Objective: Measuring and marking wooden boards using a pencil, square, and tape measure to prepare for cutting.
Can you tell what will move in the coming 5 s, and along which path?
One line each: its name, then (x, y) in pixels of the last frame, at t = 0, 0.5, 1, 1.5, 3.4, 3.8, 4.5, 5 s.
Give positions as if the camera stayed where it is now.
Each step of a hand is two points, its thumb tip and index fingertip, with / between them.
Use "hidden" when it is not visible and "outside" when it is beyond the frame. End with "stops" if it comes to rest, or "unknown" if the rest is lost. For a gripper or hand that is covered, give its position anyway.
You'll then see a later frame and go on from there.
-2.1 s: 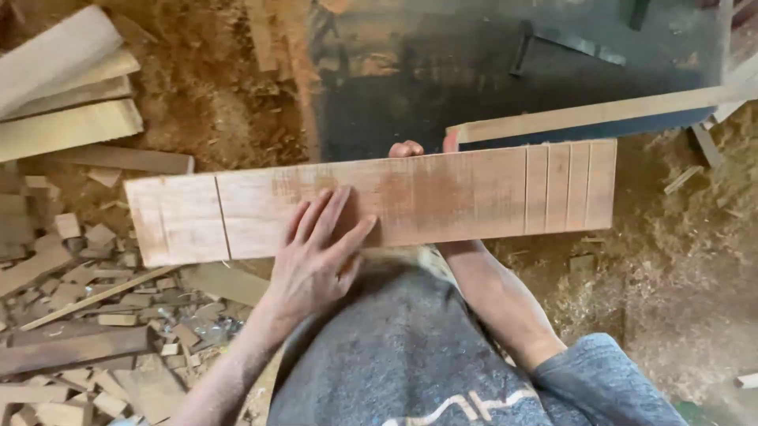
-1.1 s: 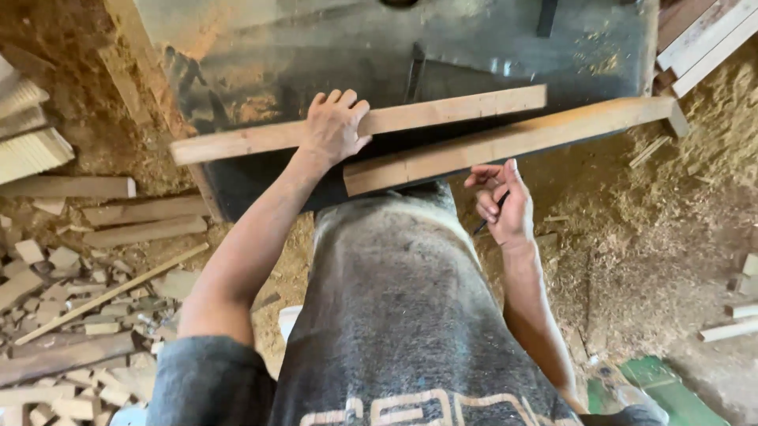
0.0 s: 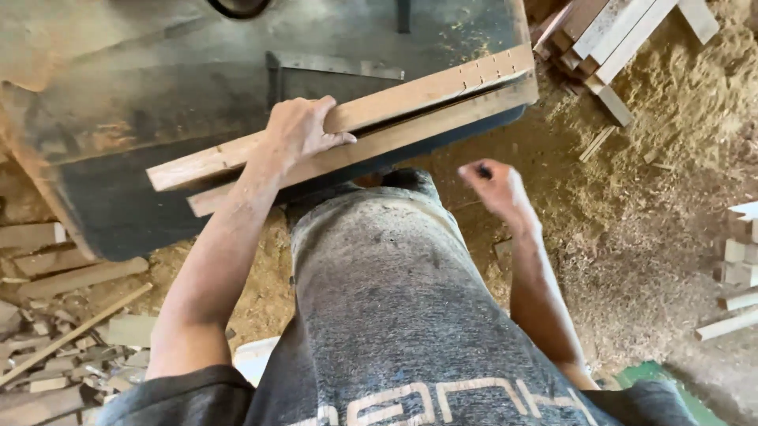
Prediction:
metal try square: (320, 65) (320, 65) (320, 65) (320, 65) (373, 104) (370, 113) (324, 122) (325, 121)
black pencil: (483, 172) (546, 94) (564, 121) (568, 107) (417, 161) (403, 174) (386, 189) (431, 172)
left hand: (350, 140)/(328, 113) (349, 165)/(337, 121) (353, 166)/(334, 122) (358, 165)/(336, 119) (316, 162)/(317, 174) (370, 185)/(384, 167) (342, 181)/(336, 146) (336, 180)/(335, 146)
right hand: (464, 174)/(464, 174) (504, 101)/(530, 78) (552, 83)/(555, 84) (556, 71)/(549, 79) (394, 156)/(376, 151) (384, 172)/(385, 164) (368, 160)/(366, 181) (418, 167)/(409, 165)

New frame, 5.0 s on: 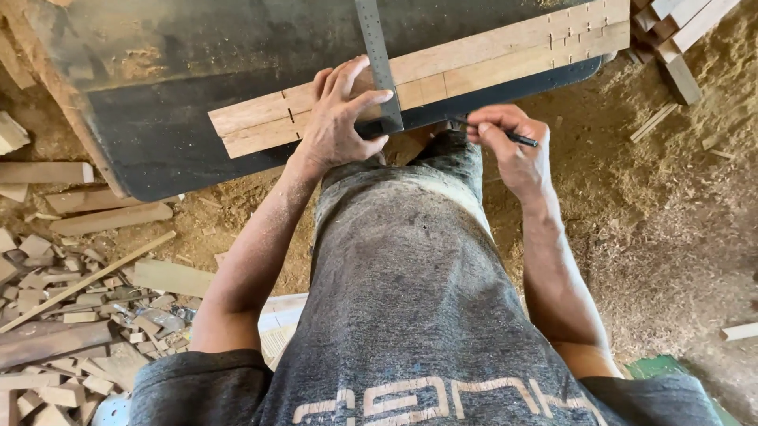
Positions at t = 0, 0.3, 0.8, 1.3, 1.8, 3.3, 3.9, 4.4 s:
metal try square: (380, 65) (378, 69) (380, 69) (377, 63) (426, 57) (422, 58) (380, 69) (379, 71)
black pencil: (497, 131) (453, 104) (421, 100) (458, 84) (505, 65) outside (460, 101) (431, 92)
left hand: (385, 135)/(389, 95) (384, 137)/(387, 96) (384, 136)/(388, 95) (382, 138)/(387, 97) (427, 128)/(434, 81) (420, 132)/(427, 88) (382, 137)/(386, 101) (384, 137)/(387, 99)
right hand: (483, 125)/(473, 122) (448, 102)/(436, 93) (417, 101)/(403, 94) unknown

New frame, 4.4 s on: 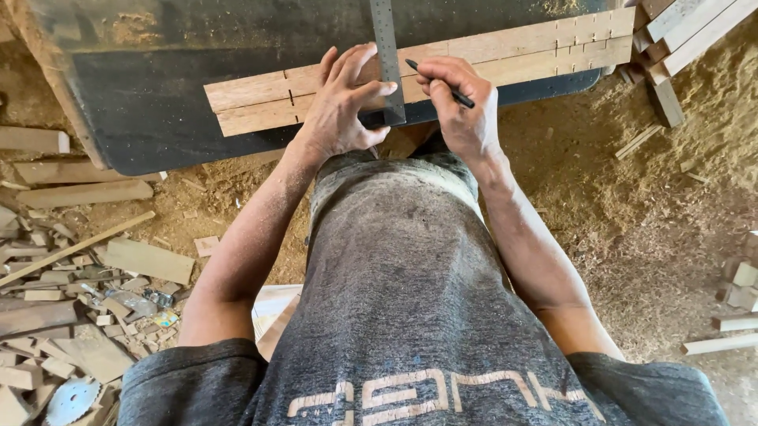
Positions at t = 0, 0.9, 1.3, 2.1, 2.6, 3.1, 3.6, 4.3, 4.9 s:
metal try square: (387, 59) (312, 82) (294, 105) (297, 96) (297, 98) (299, 99) (299, 99) (295, 90) (171, 42)
black pencil: (441, 84) (514, 136) (425, 128) (422, 126) (415, 133) (423, 133) (424, 130) (425, 126) (424, 147)
left hand: (386, 128)/(393, 89) (268, 108)/(225, 82) (256, 118)/(213, 109) (261, 108)/(220, 102) (257, 111)/(218, 104) (258, 113)/(218, 105) (256, 112)/(220, 106) (241, 107)/(211, 101) (389, 57)/(371, 15)
right hand: (435, 81)/(418, 72) (487, 136)/(465, 110) (423, 132)/(399, 85) (423, 127)/(401, 83) (418, 141)/(394, 96) (422, 138)/(403, 89) (425, 135)/(403, 86) (425, 131)/(403, 88) (423, 147)/(411, 122)

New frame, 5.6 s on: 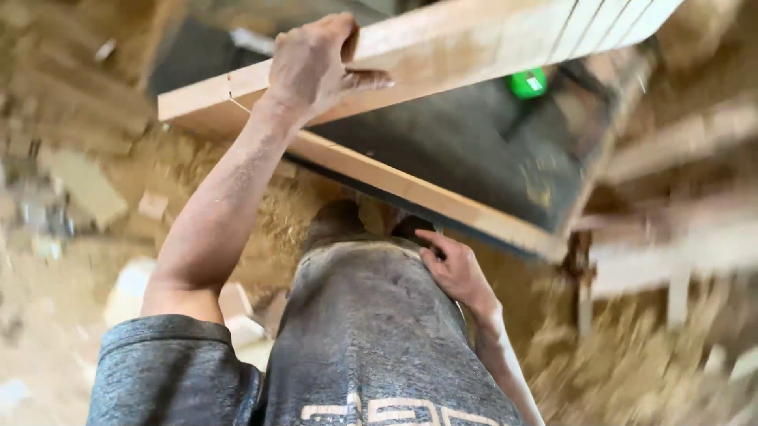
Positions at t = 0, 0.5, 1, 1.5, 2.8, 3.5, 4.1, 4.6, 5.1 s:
pinkish wooden board with saw cuts: (409, 57) (217, 282) (248, 397) (175, 366) hidden hidden hidden hidden hidden
black pencil: (436, 252) (352, 297) (271, 341) (227, 353) outside outside (10, 138) hidden hidden
left hand: (388, 81)/(340, 58) (240, 312)/(221, 316) (243, 403)/(236, 424) (216, 302)/(215, 301) (117, 244)/(119, 248) outside outside outside outside
right hand: (423, 250)/(416, 233) (384, 278)/(375, 268) (276, 357)/(272, 347) (234, 367)/(226, 353) outside outside (51, 116)/(45, 119) (41, 143)/(27, 141) (24, 159)/(12, 158)

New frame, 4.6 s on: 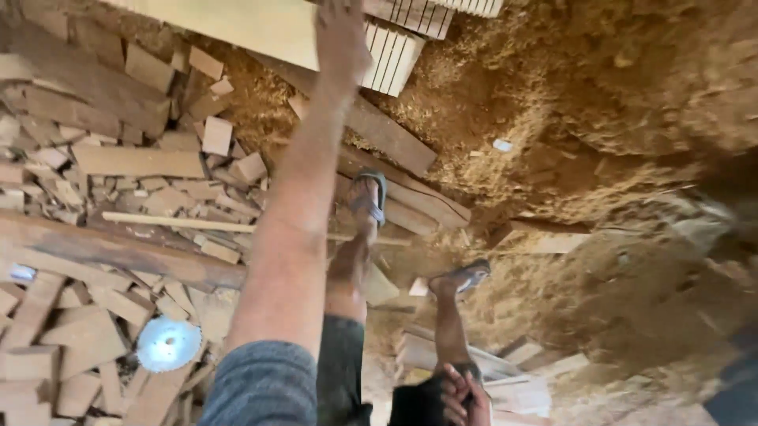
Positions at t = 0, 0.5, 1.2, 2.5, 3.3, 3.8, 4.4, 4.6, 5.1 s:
left hand: (349, 47)/outside (381, 55)/outside outside outside outside outside outside outside outside
right hand: (468, 374)/(445, 366) (428, 368)/(410, 363) outside outside outside outside outside outside outside

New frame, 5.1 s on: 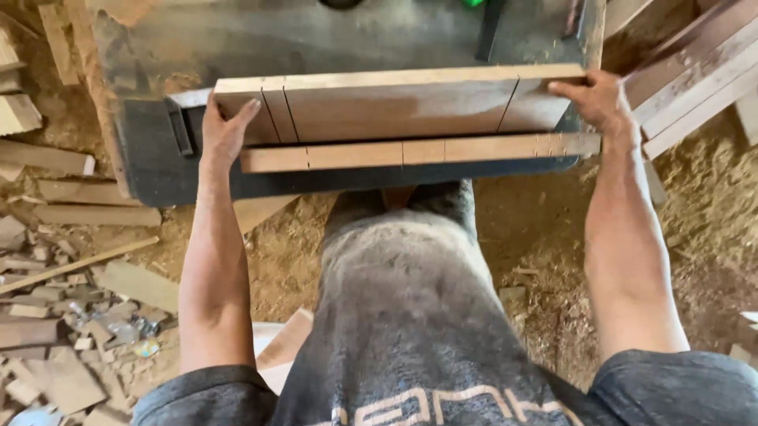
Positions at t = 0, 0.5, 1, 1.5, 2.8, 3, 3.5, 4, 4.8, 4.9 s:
pale wooden board with saw cuts: (397, 104) (399, 107) (408, 106) hidden (416, 164) (417, 167) (419, 168) (428, 169) stops
black pencil: (623, 113) (639, 110) (655, 107) (578, 199) (586, 191) (587, 193) (599, 186) (625, 180) (613, 174) (613, 173)
left hand: (256, 101)/(215, 91) (250, 88)/(233, 103) (400, 124)/(411, 86) unknown
right hand: (552, 86)/(564, 84) (565, 80)/(581, 101) (631, 86)/(623, 91) (629, 144)/(601, 145) (571, 157)/(594, 147) (574, 158)/(591, 148) (580, 160)/(587, 149) (613, 144)/(608, 147) (596, 140)/(596, 145) (600, 140)/(599, 143)

